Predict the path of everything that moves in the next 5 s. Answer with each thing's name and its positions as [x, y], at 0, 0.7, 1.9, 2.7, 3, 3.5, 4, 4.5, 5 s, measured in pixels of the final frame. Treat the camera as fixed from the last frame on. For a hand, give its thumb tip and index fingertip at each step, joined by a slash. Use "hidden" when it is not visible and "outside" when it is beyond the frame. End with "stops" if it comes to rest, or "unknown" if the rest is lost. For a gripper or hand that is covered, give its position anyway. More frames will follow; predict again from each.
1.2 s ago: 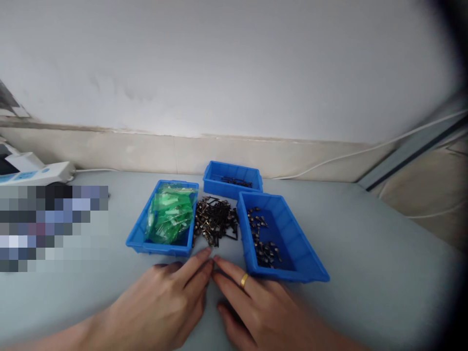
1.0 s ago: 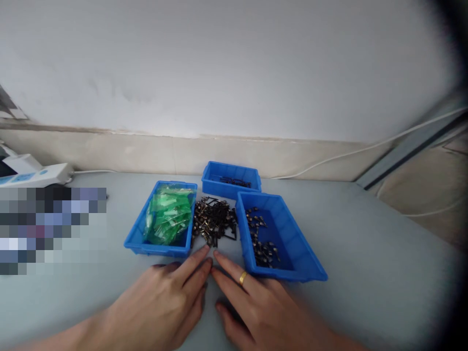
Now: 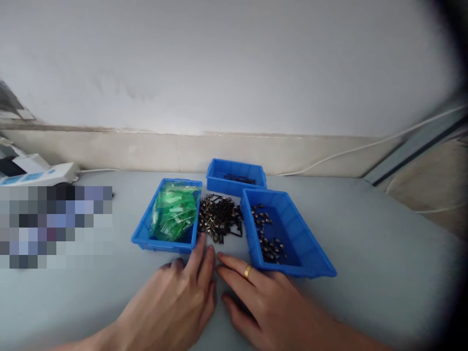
small dark metal clasp: hidden hidden [223, 288] [221, 298] [221, 297] stops
left hand: [206, 284]/[215, 254] [212, 283]/[210, 246] unknown
right hand: [231, 289]/[212, 268] [233, 287]/[216, 271] [242, 287]/[227, 292] [230, 297]/[228, 308] [232, 304]/[228, 310] [232, 305]/[229, 312] [232, 300]/[227, 300] [231, 300]/[228, 304] [231, 301]/[228, 304]

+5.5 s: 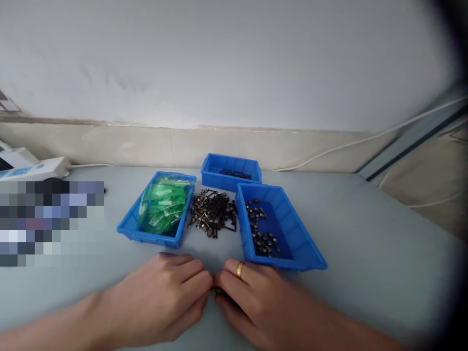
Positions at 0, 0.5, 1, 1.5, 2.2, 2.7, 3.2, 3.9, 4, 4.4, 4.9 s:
small dark metal clasp: [216, 291] [216, 290] [216, 287] [215, 287] [216, 285] [217, 289] [218, 288] [217, 291] [217, 291] [216, 297] [216, 302]
left hand: [204, 290]/[201, 303] [204, 290]/[201, 303] [204, 285]/[199, 301] [202, 284]/[198, 302] [202, 285]/[195, 307] [207, 288]/[200, 305] [210, 290]/[200, 307] [216, 293]/[213, 297] [214, 292]/[215, 295] [213, 293]/[216, 295] [210, 294]/[206, 306]
right hand: [223, 294]/[221, 298] [222, 297]/[220, 299] [224, 291]/[222, 293] [223, 290]/[222, 294] [220, 289]/[221, 296] [222, 293]/[226, 303] [218, 290]/[225, 302] [218, 291]/[222, 304] [221, 291]/[222, 305] stops

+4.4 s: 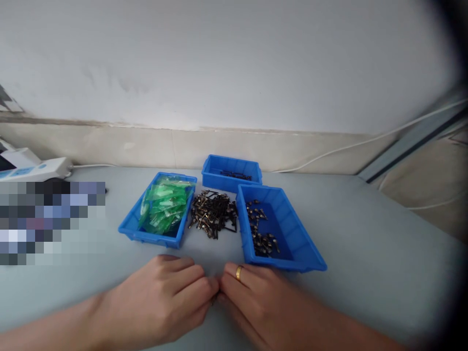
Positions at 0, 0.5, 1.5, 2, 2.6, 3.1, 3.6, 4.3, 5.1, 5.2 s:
left hand: [213, 293]/[216, 295] [210, 294]/[206, 306] [213, 298]/[206, 309] [213, 300]/[201, 312] stops
right hand: [227, 296]/[222, 306] [225, 300]/[224, 308] [221, 299]/[225, 307] [214, 308]/[222, 307] [222, 303]/[224, 310] [221, 297]/[227, 311] [222, 295]/[226, 311] [223, 296]/[225, 308] stops

